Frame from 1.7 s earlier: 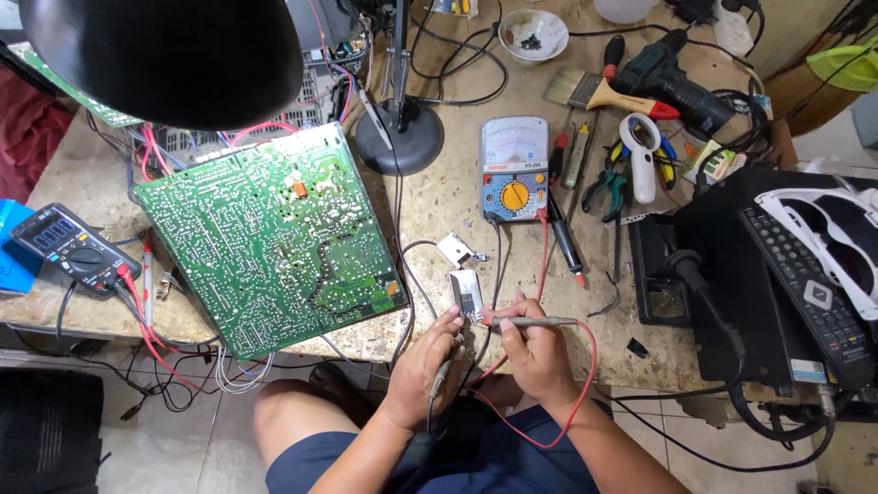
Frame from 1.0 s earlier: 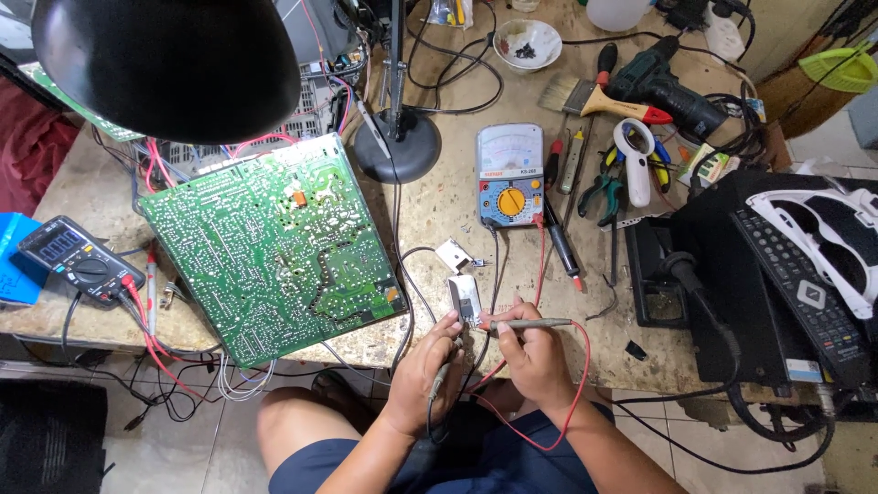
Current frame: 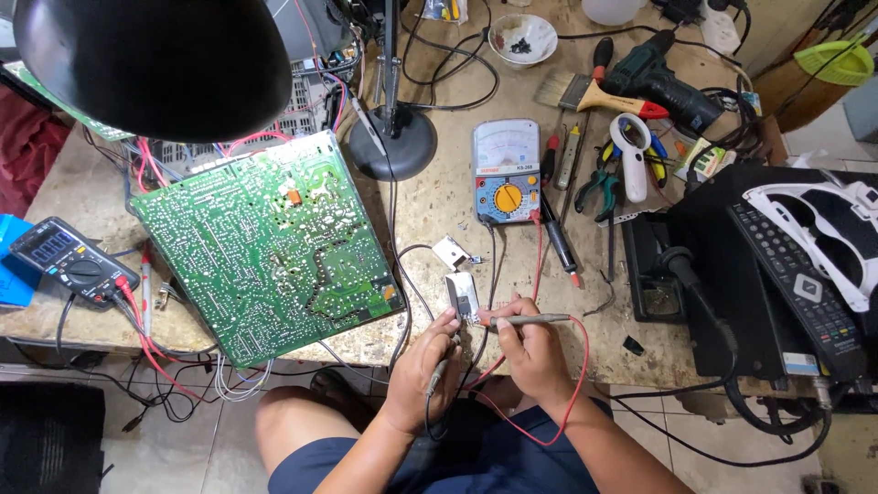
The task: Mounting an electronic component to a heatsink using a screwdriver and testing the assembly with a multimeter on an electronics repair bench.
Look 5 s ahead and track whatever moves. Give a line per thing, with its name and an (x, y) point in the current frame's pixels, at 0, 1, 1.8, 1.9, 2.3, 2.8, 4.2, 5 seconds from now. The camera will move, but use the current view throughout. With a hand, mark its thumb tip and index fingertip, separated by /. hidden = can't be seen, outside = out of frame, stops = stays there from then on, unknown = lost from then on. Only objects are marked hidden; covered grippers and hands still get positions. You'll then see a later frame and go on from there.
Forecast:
test probe with red lead: (532, 318) (523, 345) (517, 344) (518, 345) (517, 346) (517, 346) (491, 390) (596, 307)
test probe with black lead: (439, 369) (435, 341) (444, 337) (445, 336) (440, 334) (448, 334) (462, 353) (585, 305)
left hand: (457, 351)/(453, 342) (457, 338)/(453, 319) (462, 339)/(454, 314) (463, 339)/(453, 313) (462, 335)/(453, 314) (465, 336)/(454, 312) (466, 346)/(469, 326) (467, 333)/(442, 277)
right hand: (501, 321)/(493, 320) (490, 338)/(495, 337) (491, 338)/(493, 338) (490, 338)/(492, 337) (491, 342)/(492, 338) (488, 340)/(493, 338) (462, 380)/(454, 363) (583, 192)/(589, 174)

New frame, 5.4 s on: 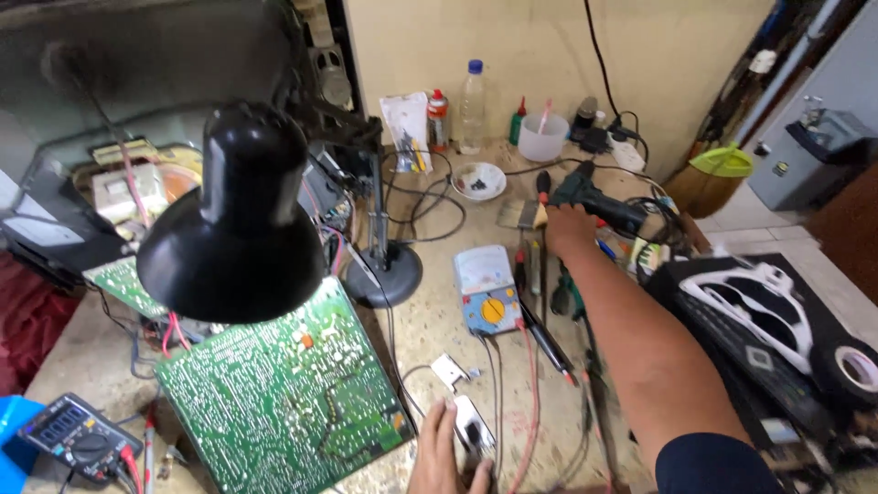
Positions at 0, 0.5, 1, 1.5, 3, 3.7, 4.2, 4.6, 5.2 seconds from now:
long screwdriver with black and red handle: (543, 226) (543, 226) (542, 226) (560, 157) (496, 424) (529, 455) (473, 333) (481, 326) (554, 374)
paintbrush with red-tipped wooden handle: (540, 215) (575, 202) (593, 225) stops
left hand: (492, 461)/(453, 406) (488, 462)/(454, 409) (482, 457)/(454, 407) (479, 458)/(446, 405) (471, 418)/(476, 404) (499, 441)/(451, 404) (482, 429)/(462, 398) stops
right hand: (552, 231)/(549, 214) (576, 219)/(570, 183) (546, 234)/(549, 242) (559, 166)/(564, 174) (436, 350)/(459, 255) (460, 352)/(503, 296) (494, 298)/(548, 276) (550, 326)/(505, 267) (499, 334)/(470, 301)

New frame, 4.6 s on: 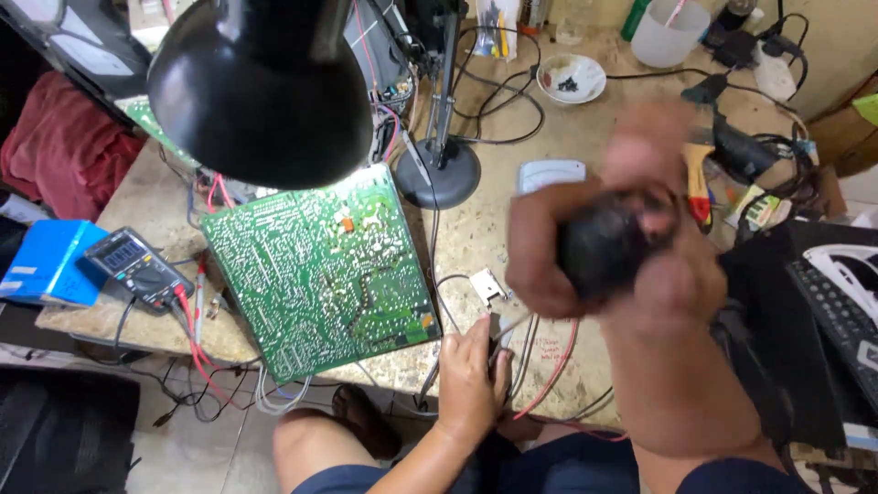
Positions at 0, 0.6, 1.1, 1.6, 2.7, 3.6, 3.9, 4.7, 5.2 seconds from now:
long screwdriver with black and red handle: (576, 281) (564, 275) (547, 225) (524, 252) (543, 274) (568, 262) (565, 273) (553, 239) (568, 249)
left hand: (503, 349)/(487, 315) (504, 353)/(485, 317) (504, 358)/(486, 316) (510, 360)/(487, 317) (485, 356)/(487, 329) (483, 352)/(471, 334) (485, 352)/(473, 337) stops
right hand: (648, 280)/(616, 170) (555, 268)/(527, 219) (522, 264)/(523, 261) (517, 286)/(503, 289) (502, 209)/(567, 119) (676, 147)/(556, 186) (685, 194)/(550, 179) (520, 264)/(505, 229) (523, 291)/(538, 287)

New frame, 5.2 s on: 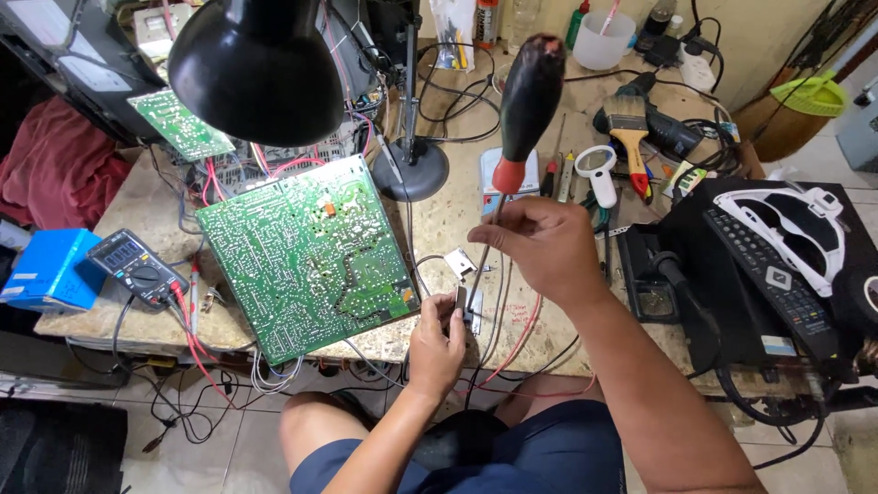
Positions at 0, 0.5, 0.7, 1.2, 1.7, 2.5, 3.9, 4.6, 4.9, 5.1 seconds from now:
long screwdriver with black and red handle: (503, 192) (495, 203) (505, 190) (561, 176) (563, 178) (548, 183) (469, 203) (478, 193) (470, 196) (466, 191)
left hand: (458, 313)/(450, 302) (457, 314)/(449, 301) (457, 313)/(449, 300) (466, 332)/(452, 338) (462, 329)/(458, 338) (470, 316)/(465, 305) (461, 303)/(464, 299) stops
right hand: (471, 230)/(483, 227) (466, 245)/(472, 222) (484, 234)/(477, 210) (523, 228)/(516, 199) (524, 228)/(518, 199) (511, 231)/(503, 204) (457, 244)/(456, 233) (453, 242)/(450, 236) (449, 245)/(451, 239) (445, 243)/(454, 232)

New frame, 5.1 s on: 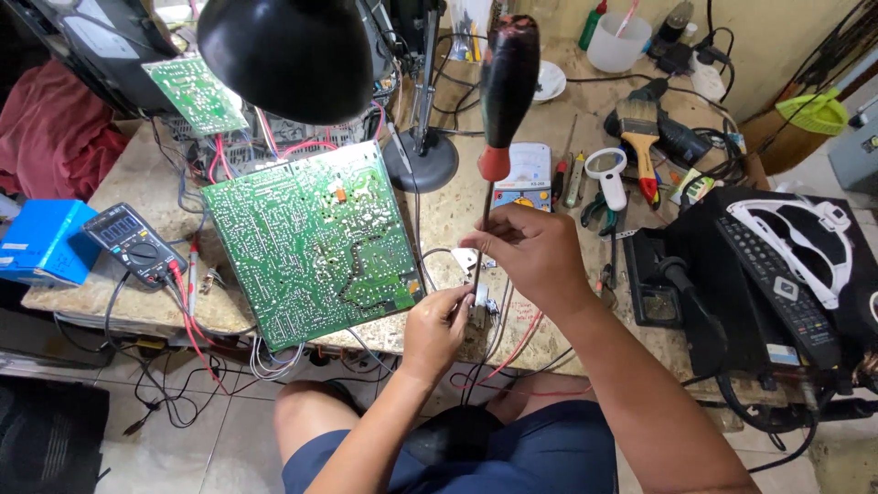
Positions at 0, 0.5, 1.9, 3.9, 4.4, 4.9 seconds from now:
larger aluminium heatsink: (477, 302) (473, 305) outside hidden hidden hidden
long screwdriver with black and red handle: (491, 181) (585, 118) hidden hidden hidden hidden
left hand: (470, 298)/(473, 291) (463, 303)/(457, 286) outside outside outside (407, 478)/(404, 459)
right hand: (467, 232)/(476, 222) (577, 135)/(584, 142) outside outside outside outside/(589, 483)

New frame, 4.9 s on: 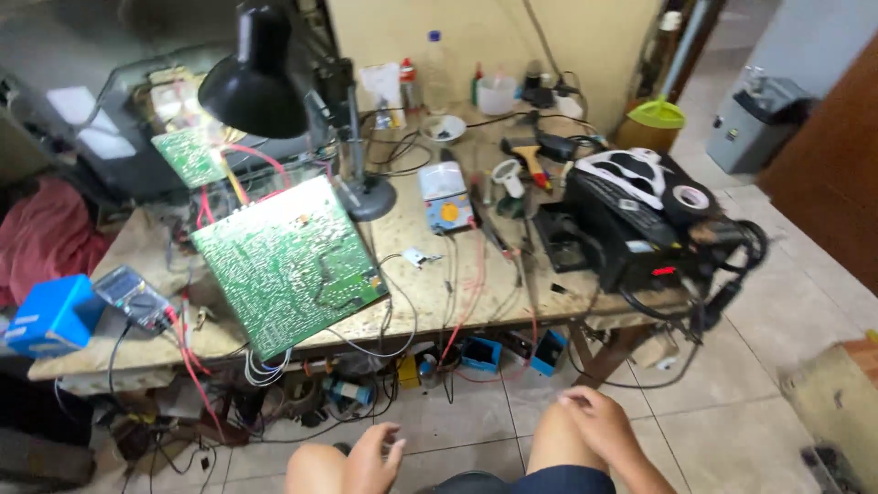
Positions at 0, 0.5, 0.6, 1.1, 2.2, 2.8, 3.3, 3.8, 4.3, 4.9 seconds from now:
small square aluminium heatsink: (414, 257) (414, 257) (414, 257) (414, 257) (414, 257) (414, 257) (414, 257) (419, 274) (422, 306) (441, 290)
long screwdriver with black and red handle: hidden (458, 184) (458, 184) (458, 184) (458, 184) (458, 184) (458, 184) (464, 183) (499, 112) (510, 104)
black transistor: hidden (445, 282) (445, 282) (444, 283) (425, 281) (425, 281) (425, 281) (425, 281) hidden hidden
left hand: (407, 440)/(402, 429) (407, 448)/(399, 446) (401, 436)/(394, 437) (373, 457)/(366, 464) (398, 435)/(391, 436) (390, 435)/(381, 438) (404, 301)/(419, 287) (406, 259)/(410, 264) (405, 299)/(409, 293) (430, 303)/(430, 282)
right hand: (563, 401)/(560, 398) (440, 314)/(452, 317) (457, 308)/(468, 315) (455, 295)/(460, 291) (437, 272)/(440, 268) (441, 281)/(443, 280) (478, 199)/(479, 205) (477, 199)/(481, 206) (500, 162)/(497, 166) (482, 144)/(481, 142)

